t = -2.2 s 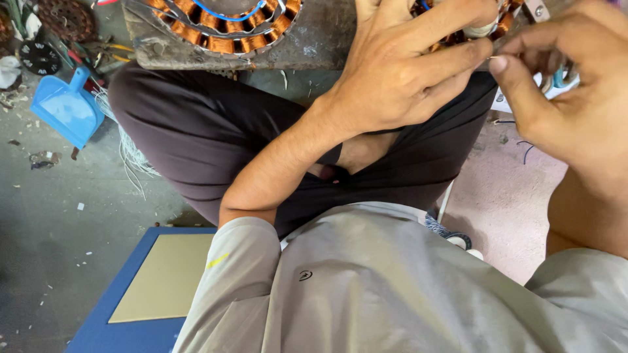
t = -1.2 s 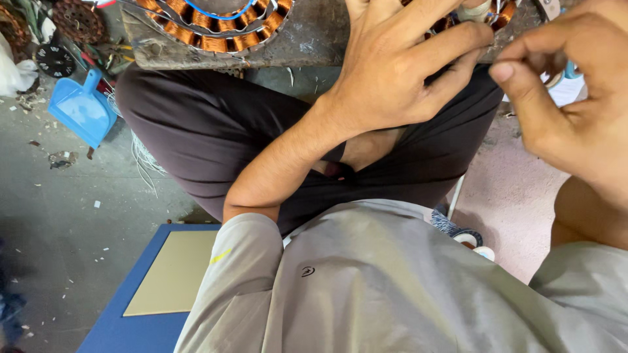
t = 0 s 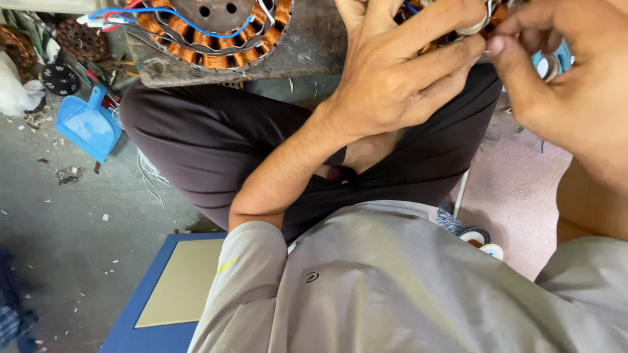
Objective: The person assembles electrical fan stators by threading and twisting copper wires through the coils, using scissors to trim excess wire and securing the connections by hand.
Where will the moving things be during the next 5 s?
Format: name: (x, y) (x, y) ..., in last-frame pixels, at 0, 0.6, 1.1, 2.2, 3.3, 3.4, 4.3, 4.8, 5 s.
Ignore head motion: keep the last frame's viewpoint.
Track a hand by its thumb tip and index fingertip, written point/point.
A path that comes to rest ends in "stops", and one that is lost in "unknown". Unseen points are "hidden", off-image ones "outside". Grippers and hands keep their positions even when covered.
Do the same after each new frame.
copper-wound stator with dark center and colored leads: (451, 12) (453, 11) (448, 10) outside outside outside outside outside outside
blue-handled scissors: (549, 61) (549, 61) (549, 61) (549, 61) (549, 61) (549, 61) (549, 61) (624, 28) outside
left hand: (466, 59)/(478, 43) (470, 60)/(478, 45) (473, 61)/(476, 47) (471, 61)/(470, 46) (473, 57)/(475, 38) (474, 58)/(477, 38) (481, 58)/(486, 38) (496, 51)/(498, 41) (503, 45)/(509, 36)
right hand: (495, 64)/(507, 55) (498, 75)/(510, 72) (502, 67)/(508, 62) (500, 57)/(509, 50) (504, 46)/(511, 34) (497, 53)/(506, 44) (563, 53)/(588, 37) (566, 75)/(592, 50) (586, 161)/(570, 126)

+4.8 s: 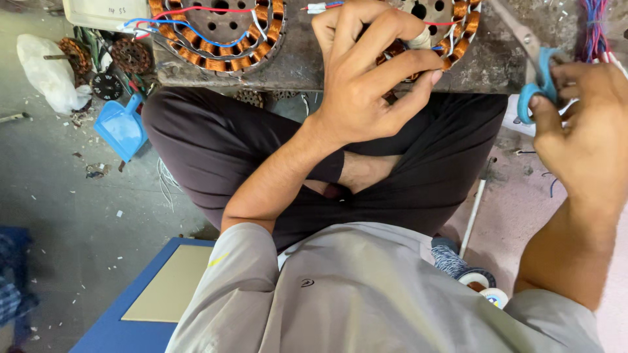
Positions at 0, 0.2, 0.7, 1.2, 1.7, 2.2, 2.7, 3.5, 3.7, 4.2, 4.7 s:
copper-wound stator with dark center and colored leads: (420, 15) (434, 26) (439, 44) (433, 48) (430, 41) (409, 9) outside stops
blue-handled scissors: (535, 57) (575, 140) (459, 179) (454, 177) (513, 114) (494, 44) (460, 82) stops
left hand: (436, 73)/(432, 64) (443, 69)/(441, 60) (447, 65)/(451, 54) (447, 67)/(449, 59) (440, 68)/(439, 56) (428, 74)/(423, 62) (427, 72)/(429, 54) (433, 71)/(429, 52) (430, 76)/(427, 53) stops
right hand: (530, 104)/(552, 82) (538, 184)/(526, 150) (498, 225)/(438, 219) (497, 218)/(442, 217) (497, 153)/(517, 137) (515, 65)/(519, 60) (476, 60)/(458, 53) (457, 63)/(468, 58) (456, 61)/(466, 54) (455, 57)/(465, 52) (455, 71)/(446, 70)

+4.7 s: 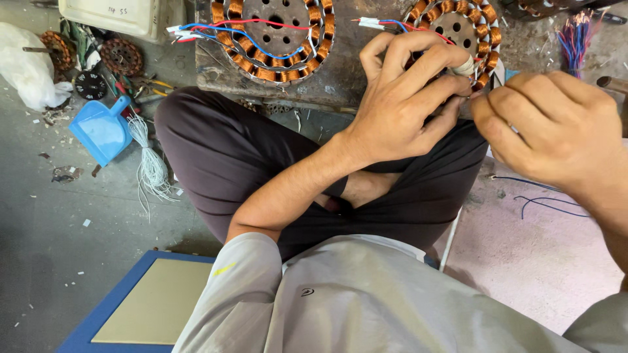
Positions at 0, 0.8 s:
right hand: (485, 102)/(481, 100) (493, 107)/(508, 102)

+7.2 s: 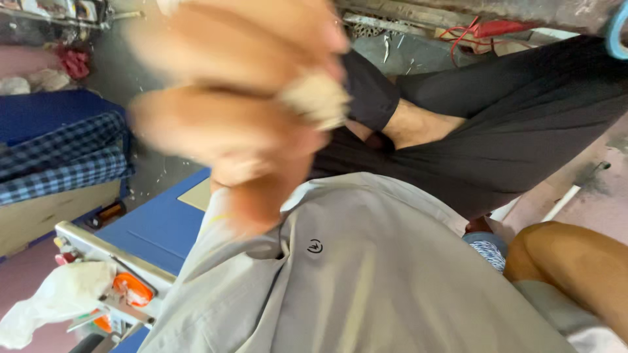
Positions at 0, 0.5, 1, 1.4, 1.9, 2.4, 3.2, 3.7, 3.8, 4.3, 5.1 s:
set of red, blue and black lead wires: hidden hidden hidden hidden hidden outside outside (495, 37) (482, 38) (439, 68) (424, 92)
right hand: (540, 149)/(571, 131) (599, 130)/(623, 117) outside outside outside outside outside (486, 126)/(499, 115) (494, 129)/(520, 108) (465, 72)/(476, 66) (491, 56)/(477, 79)

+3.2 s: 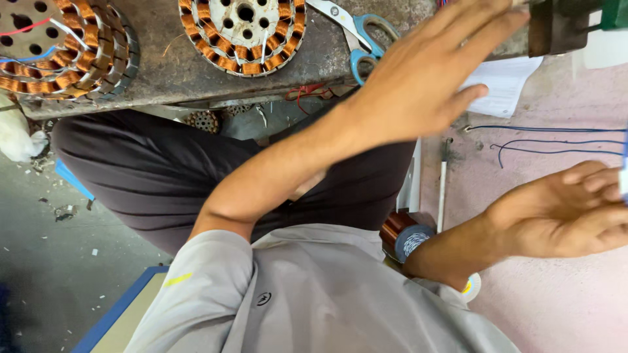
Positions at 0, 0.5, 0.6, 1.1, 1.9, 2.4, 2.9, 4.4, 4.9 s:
set of red, blue and black lead wires: (624, 172) (348, 111) (336, 119) (319, 142) (317, 159) (321, 162) (321, 171) (292, 101) (291, 2)
left hand: (479, 89)/(500, 23) (351, 117)/(365, 137) (347, 125)/(352, 137) (340, 153)/(326, 145) (319, 147)/(317, 142) (323, 158)/(322, 147) (314, 162)/(312, 151) (313, 96)/(306, 90) (298, 7)/outside
right hand: (623, 209)/(611, 199) (371, 173)/(379, 159) (376, 175)/(389, 151) (336, 142)/(344, 135) (351, 125)/(351, 138) (335, 141)/(345, 138) (347, 151)/(345, 149) (351, 85)/(360, 71) (360, 20)/(360, 4)

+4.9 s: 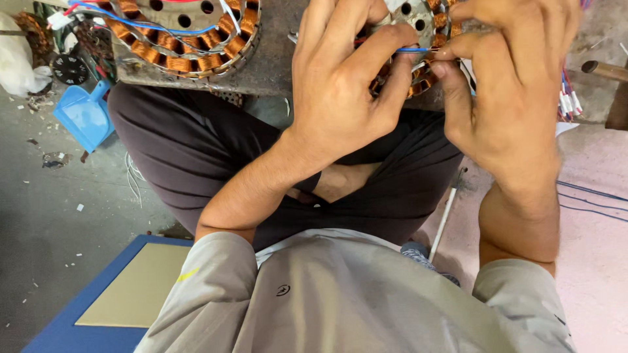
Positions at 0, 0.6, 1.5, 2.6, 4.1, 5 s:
set of red, blue and black lead wires: (407, 50) (401, 59) (394, 69) (390, 79) (386, 86) (383, 90)
left hand: (408, 55)/(408, 36) (405, 68)/(411, 55) (407, 73)/(404, 59) (406, 78)/(400, 67) (405, 84)/(400, 69) (402, 81)/(397, 61)
right hand: (447, 72)/(458, 61) (456, 65)/(461, 52) (435, 51)/(445, 48) (440, 66)/(446, 59) (442, 88)/(443, 70) (443, 91)/(444, 82)

